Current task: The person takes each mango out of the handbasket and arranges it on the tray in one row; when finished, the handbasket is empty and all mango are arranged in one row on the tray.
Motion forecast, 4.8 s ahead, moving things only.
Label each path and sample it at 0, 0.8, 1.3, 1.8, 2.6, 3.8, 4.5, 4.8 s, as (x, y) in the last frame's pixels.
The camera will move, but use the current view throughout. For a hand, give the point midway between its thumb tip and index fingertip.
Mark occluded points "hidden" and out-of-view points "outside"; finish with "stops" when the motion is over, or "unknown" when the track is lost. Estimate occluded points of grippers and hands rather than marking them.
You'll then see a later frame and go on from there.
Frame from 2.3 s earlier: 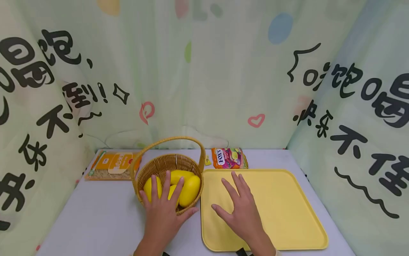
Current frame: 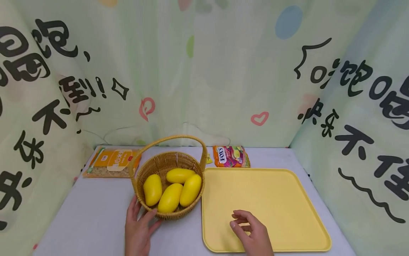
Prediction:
yellow mango: (190, 190) (190, 190) (190, 190) (188, 192) (187, 193) (189, 192) (200, 197) (210, 198)
right hand: (236, 214) (205, 189) (189, 189) (187, 193) (186, 194) (189, 191) (200, 197) (211, 199)

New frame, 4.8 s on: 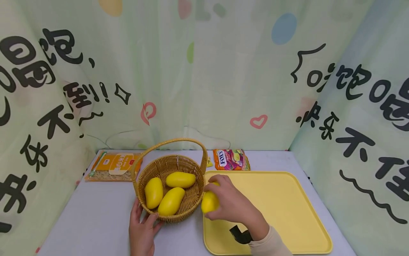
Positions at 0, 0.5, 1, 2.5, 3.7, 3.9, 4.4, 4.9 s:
yellow mango: (211, 200) (225, 207) (226, 217) (216, 219) (211, 212) stops
right hand: (212, 201) (223, 208) (224, 218) (215, 222) (218, 214) (218, 209) (206, 194) (191, 190)

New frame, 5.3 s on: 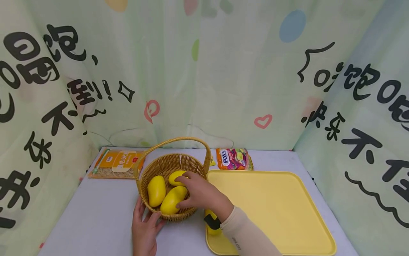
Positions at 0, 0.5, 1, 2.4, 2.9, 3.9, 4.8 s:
yellow mango: (173, 200) (172, 201) (170, 202) (170, 199) (172, 195) (185, 199) (227, 199)
right hand: (182, 192) (174, 200) (171, 199) (173, 197) (174, 193) (187, 198) (227, 199)

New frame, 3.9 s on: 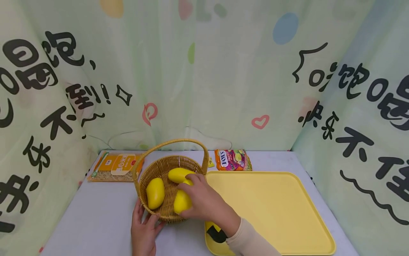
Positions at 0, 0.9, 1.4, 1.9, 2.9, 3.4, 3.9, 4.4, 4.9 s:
yellow mango: (183, 200) (226, 200) (239, 210) (236, 217) stops
right hand: (186, 199) (225, 199) (238, 209) (236, 217) (235, 214) (234, 205) (221, 196) (203, 186) (188, 180)

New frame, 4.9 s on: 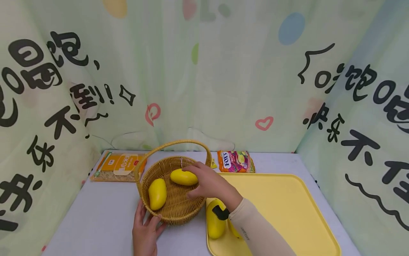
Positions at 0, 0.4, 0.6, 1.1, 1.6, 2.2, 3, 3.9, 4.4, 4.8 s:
yellow mango: (185, 177) (185, 177) (185, 177) (181, 179) (180, 183) (181, 185) (181, 184) (189, 188) (208, 195) (227, 198)
right hand: (190, 182) (186, 180) (183, 179) (182, 180) (183, 181) (183, 185) (180, 182) (189, 180) (208, 188) (228, 188)

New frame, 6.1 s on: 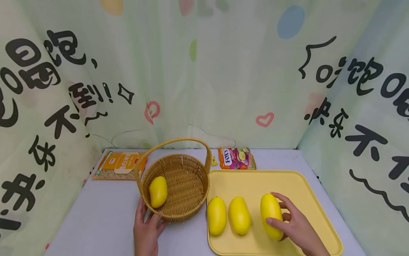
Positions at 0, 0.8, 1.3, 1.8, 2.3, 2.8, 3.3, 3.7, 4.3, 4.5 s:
yellow mango: (272, 216) (266, 217) (265, 217) (262, 216) (259, 218) (256, 219) stops
right hand: (272, 203) (265, 203) (264, 203) (263, 204) (262, 205) (267, 204) (262, 201) (247, 199) (216, 188) (206, 184)

